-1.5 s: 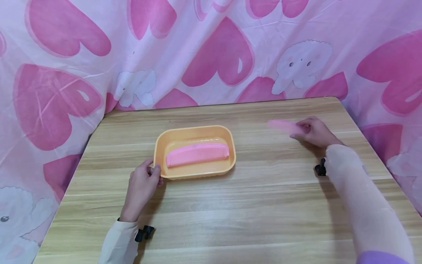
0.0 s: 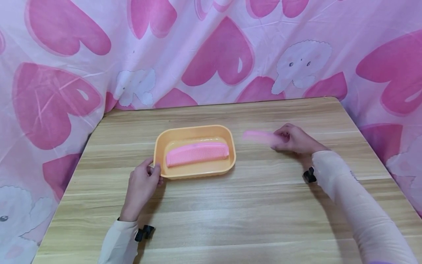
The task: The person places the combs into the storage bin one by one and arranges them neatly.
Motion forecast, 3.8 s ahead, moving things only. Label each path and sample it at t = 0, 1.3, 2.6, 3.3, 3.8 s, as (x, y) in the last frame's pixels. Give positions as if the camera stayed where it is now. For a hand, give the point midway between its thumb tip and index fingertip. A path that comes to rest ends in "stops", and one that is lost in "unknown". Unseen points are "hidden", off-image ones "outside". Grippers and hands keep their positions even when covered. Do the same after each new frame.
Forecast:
translucent pink comb: (264, 137) (262, 138) (238, 128) (200, 133) (188, 145)
right hand: (276, 141) (274, 142) (251, 132) (212, 137) (198, 147)

